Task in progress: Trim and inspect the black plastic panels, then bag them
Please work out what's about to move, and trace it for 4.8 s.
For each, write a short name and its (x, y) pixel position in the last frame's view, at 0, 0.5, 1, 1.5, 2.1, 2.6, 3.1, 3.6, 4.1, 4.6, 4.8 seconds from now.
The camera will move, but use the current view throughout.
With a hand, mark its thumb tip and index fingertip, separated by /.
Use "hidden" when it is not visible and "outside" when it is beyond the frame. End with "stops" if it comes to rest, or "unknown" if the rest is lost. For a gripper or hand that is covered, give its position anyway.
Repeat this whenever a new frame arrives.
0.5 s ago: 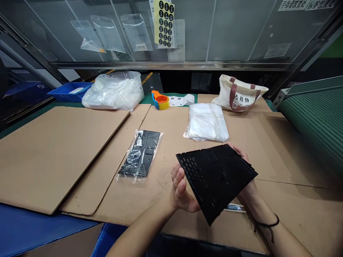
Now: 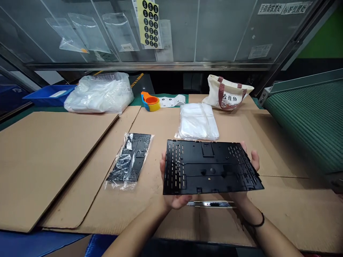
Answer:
black plastic panel: (210, 167) (209, 163) (209, 167) (200, 166) (203, 151) (252, 123) (250, 124) (231, 132) (220, 138) (230, 134) (216, 140)
left hand: (192, 199)/(164, 160) (179, 181)/(165, 149) (173, 175)/(166, 149) (166, 169)/(166, 150) (168, 163)/(166, 143) (198, 123)/(195, 119) (183, 126)/(185, 131) (197, 127)/(194, 127) (194, 123)/(191, 122) (196, 127)/(193, 126) (196, 124)/(193, 123)
right hand: (238, 165)/(251, 151) (239, 170)/(258, 155) (237, 179)/(258, 162) (206, 179)/(245, 173) (225, 161)/(222, 158) (257, 144)/(252, 142) (255, 144)/(248, 140) (240, 153)/(234, 152) (228, 154)/(225, 156) (237, 154)/(231, 154) (227, 157)/(225, 161)

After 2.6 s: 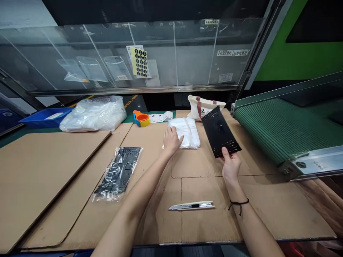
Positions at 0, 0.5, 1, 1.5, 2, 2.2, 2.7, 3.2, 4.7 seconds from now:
black plastic panel: (220, 131) (218, 132) (203, 139) (196, 145) (203, 141) (192, 147) (196, 147) (196, 165) (186, 169)
clear plastic bag: hidden hidden hidden hidden hidden hidden (176, 135) (177, 137) (178, 157)
left hand: (181, 135)/(178, 131) (168, 138)/(170, 142) (182, 138)/(179, 138) (178, 134)/(176, 134) (180, 137)/(178, 138) (180, 135)/(178, 135) (173, 124)/(172, 124) (179, 136)/(180, 139) (179, 166)/(182, 152)
right hand: (224, 147)/(223, 146) (222, 147)/(220, 145) (210, 155)/(208, 155) (202, 158)/(202, 160) (209, 157)/(206, 158) (201, 160)/(202, 165) (202, 157)/(202, 159) (213, 174)/(211, 173) (188, 195)/(190, 191)

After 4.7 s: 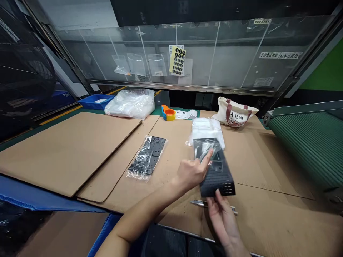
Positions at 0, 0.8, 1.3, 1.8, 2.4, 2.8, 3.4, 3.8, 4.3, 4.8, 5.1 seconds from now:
black plastic panel: (213, 167) (212, 159) (183, 169) (192, 162) (147, 152) (151, 156) (148, 153) (148, 155) stops
clear plastic bag: (208, 153) (212, 160) (183, 166) (193, 159) (147, 153) (151, 157) (148, 154) (148, 156) stops
left hand: (208, 163)/(212, 150) (204, 188)/(209, 177) unknown
right hand: (215, 192)/(214, 189) (220, 190)/(217, 179) (205, 201)/(195, 193) (194, 191)/(192, 181) (211, 192)/(205, 190) (230, 193)/(224, 191) (232, 192)/(228, 189) (232, 191)/(227, 189) (234, 188)/(226, 186) outside outside

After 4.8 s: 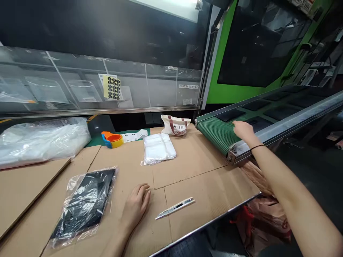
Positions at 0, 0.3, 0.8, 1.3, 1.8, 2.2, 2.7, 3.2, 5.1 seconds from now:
black plastic panel: (257, 124) (255, 124) (219, 123) (142, 120) (139, 153) (153, 160) stops
left hand: (149, 191)/(150, 189) (147, 192)/(148, 192) (144, 192)/(146, 192) (151, 185)/(152, 172) (144, 172)/(149, 170) (146, 181)/(151, 179) (142, 180)/(147, 174) (140, 179)/(147, 174) (142, 184)/(129, 171)
right hand: (235, 128)/(231, 126) (244, 127)/(241, 127) unknown

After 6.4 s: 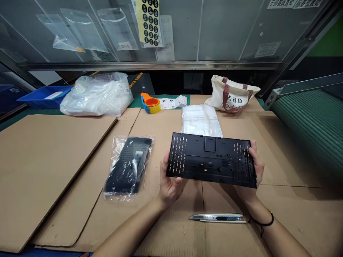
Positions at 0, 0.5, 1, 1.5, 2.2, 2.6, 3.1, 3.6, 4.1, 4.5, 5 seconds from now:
black plastic panel: (212, 159) (205, 157) (202, 156) (197, 157) (237, 130) (230, 138) (248, 137) (254, 136) (256, 135) stops
left hand: (178, 177)/(167, 155) (181, 174)/(164, 151) (180, 170)/(163, 148) (178, 173)/(159, 149) (177, 166)/(176, 149) (179, 166)/(182, 152) (194, 138)/(195, 139) (193, 139)/(193, 141) (192, 139)/(192, 142) (193, 134)/(196, 137) (196, 129)/(199, 131)
right hand: (233, 163)/(250, 149) (228, 164)/(239, 148) (229, 163)/(240, 148) (223, 165)/(218, 156) (246, 147)/(245, 142) (253, 145)/(245, 143) (265, 145)/(259, 143) (273, 144)/(263, 143) (275, 144)/(266, 142) (279, 144)/(268, 142) (278, 145)/(266, 143)

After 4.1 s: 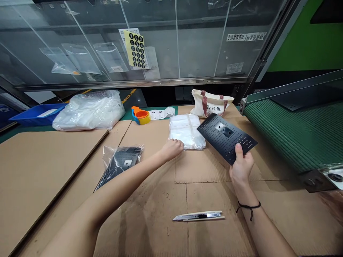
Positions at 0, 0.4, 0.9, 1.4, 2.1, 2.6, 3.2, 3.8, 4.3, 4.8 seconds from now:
black plastic panel: (227, 138) (228, 137) (227, 137) (213, 144) (208, 146) (205, 176) (202, 180) (194, 180) (183, 177) (181, 167)
clear plastic bag: hidden hidden hidden hidden (181, 133) (185, 138) (172, 146) (175, 155) (180, 171) (180, 170)
left hand: (177, 146)/(178, 149) (178, 141)/(181, 144) (180, 137)/(183, 138) (187, 138)/(184, 139) (181, 122)/(179, 123) (184, 136)/(180, 143) (187, 149)/(189, 149) (191, 162)/(197, 152) (205, 187)/(214, 173) (178, 209)/(191, 189)
right hand: (239, 144)/(236, 143) (241, 144)/(237, 143) (241, 144)/(236, 143) (221, 153)/(218, 152) (214, 154)/(212, 153) (230, 170)/(226, 170) (211, 192)/(209, 189) (206, 195)/(204, 192) (197, 199)/(196, 193) (177, 186)/(174, 178)

